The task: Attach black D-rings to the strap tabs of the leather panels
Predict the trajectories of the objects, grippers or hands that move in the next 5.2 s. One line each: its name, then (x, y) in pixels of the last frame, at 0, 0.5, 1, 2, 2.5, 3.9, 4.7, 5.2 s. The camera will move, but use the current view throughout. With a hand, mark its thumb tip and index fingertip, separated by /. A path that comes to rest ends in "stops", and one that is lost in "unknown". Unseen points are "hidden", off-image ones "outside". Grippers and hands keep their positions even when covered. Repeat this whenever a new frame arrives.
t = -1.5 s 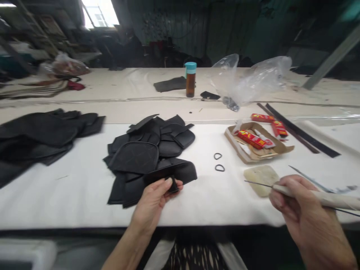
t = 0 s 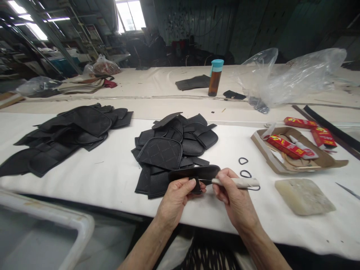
awl with white wrapped handle: (236, 182) (267, 187) (302, 213) (300, 214) (245, 177) (250, 185) (253, 187) (233, 198)
black leather panel with strap tab: (194, 176) (194, 176) (194, 176) (91, 122) stops
black leather panel with strap tab: (161, 152) (161, 152) (161, 152) (164, 153) (168, 155) (195, 190) (208, 215) (208, 222)
black D-ring: (245, 174) (245, 174) (245, 174) (245, 174) (245, 174) (245, 174) (237, 176) (222, 175)
left hand: (197, 180)/(204, 185) (194, 178)/(200, 187) (192, 178)/(198, 186) (163, 142)/(160, 135) (185, 157)/(170, 140) (199, 167)/(200, 162) (216, 186)/(216, 195) (216, 187)/(216, 192)
right hand: (220, 172)/(221, 185) (252, 172)/(253, 184) (276, 192)/(276, 206) (270, 191)/(267, 191) (251, 174)/(243, 173) (256, 184)/(249, 184) (251, 182)/(247, 180) (235, 185)/(227, 186)

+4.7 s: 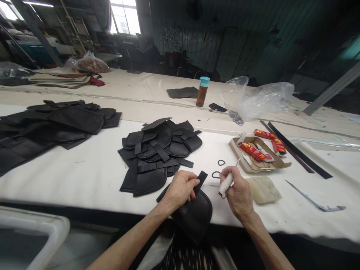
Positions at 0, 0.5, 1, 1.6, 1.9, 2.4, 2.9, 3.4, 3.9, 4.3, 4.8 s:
awl with white wrapped handle: (227, 182) (210, 190) (207, 195) (204, 197) (206, 194) (214, 187) (195, 241) (203, 230) (198, 216) stops
black leather panel with strap tab: (190, 209) (190, 214) (188, 212) (192, 207) (190, 209) (193, 201) (189, 193) (186, 190) (186, 193) stops
black D-ring: (216, 175) (201, 174) (198, 175) (194, 178) (192, 180) hidden hidden hidden hidden hidden hidden
left hand: (198, 182)/(197, 190) (198, 183)/(198, 187) (196, 182)/(197, 187) (195, 181)/(198, 173) (194, 180)/(195, 177) (190, 186)/(188, 179) (190, 187)/(191, 198) (190, 190)/(194, 200) (186, 193)/(194, 204) (191, 199)/(195, 209) (190, 195)/(193, 210)
right hand: (225, 179)/(222, 177) (213, 180)/(207, 180) (208, 183)/(201, 185) (204, 184)/(198, 187) (202, 183)/(201, 184) (200, 179)/(207, 180) (192, 217)/(188, 234) (197, 209)/(198, 217) (195, 202)/(197, 206) (196, 203)/(198, 207) (196, 204)/(197, 209)

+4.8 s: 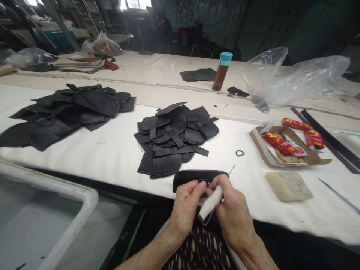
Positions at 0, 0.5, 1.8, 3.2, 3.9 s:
awl with white wrapped handle: (213, 201) (234, 185) (236, 179) (349, 208) (290, 212)
black leather panel with strap tab: (201, 181) (201, 181) (202, 178) (193, 172) (201, 180)
left hand: (206, 182)/(209, 197) (203, 182)/(209, 192) (205, 179)/(206, 187) (197, 180)/(199, 180) (206, 182)/(209, 185)
right hand: (212, 192)/(214, 197) (219, 175)/(228, 177) (220, 171)/(228, 172) (317, 187)/(321, 201) (263, 197)/(262, 207)

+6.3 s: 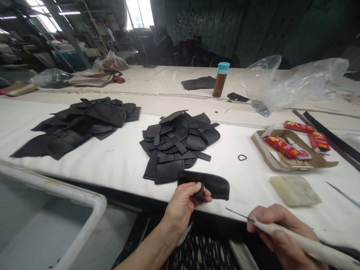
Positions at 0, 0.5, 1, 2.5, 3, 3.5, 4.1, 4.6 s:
awl with white wrapped handle: (292, 239) (293, 229) (294, 220) (241, 166) (230, 169) (223, 177) (221, 188) (222, 190)
black leather panel with strap tab: (204, 184) (117, 95) (108, 115) stops
black leather panel with strap tab: (175, 142) (175, 142) (177, 144) (215, 192) (216, 196) (216, 199) stops
black D-ring: (242, 157) (242, 157) (242, 157) (235, 163) (223, 156) (216, 160) (217, 169) (216, 171)
left hand: (203, 184)/(207, 192) (102, 92)/(122, 90) (173, 147)/(183, 145) (213, 171)/(212, 178) (215, 169)/(217, 174) (214, 170)/(214, 179) (214, 172)/(215, 167) (215, 173)/(215, 165)

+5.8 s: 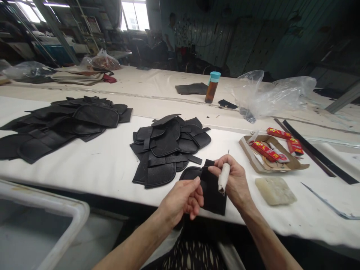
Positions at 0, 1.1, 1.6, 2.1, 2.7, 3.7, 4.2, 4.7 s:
awl with white wrapped handle: (224, 176) (204, 223) (206, 212) (207, 212) (221, 204) (224, 192) (225, 188) (305, 211)
black leather panel with strap tab: (206, 187) (197, 188) (197, 186) (197, 188) (197, 186) (197, 189) (197, 186) (198, 184)
left hand: (201, 176)/(199, 188) (201, 185)/(204, 196) unknown
right hand: (211, 168)/(221, 170) (208, 204)/(204, 213) (203, 196)/(204, 203) (205, 197)/(208, 206) (217, 190)/(221, 192) (211, 179)/(219, 183) (210, 177)/(219, 180) (277, 194)/(267, 190)

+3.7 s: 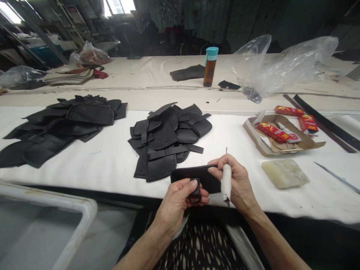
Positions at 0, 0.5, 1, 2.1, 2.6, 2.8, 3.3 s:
awl with white wrapped handle: (226, 181) (226, 176) (320, 195) (340, 189) (305, 195) (287, 198) (245, 190)
black leather panel with strap tab: (197, 179) (197, 176) (198, 174) (195, 170) (199, 174) stops
left hand: (198, 181)/(202, 188) (199, 176)/(203, 183) (198, 175)/(201, 181) (198, 176)/(199, 175) (198, 177)/(202, 180) stops
right hand: (211, 168)/(220, 172) (210, 166)/(220, 168) (287, 178)/(274, 174) (308, 171)/(308, 184) unknown

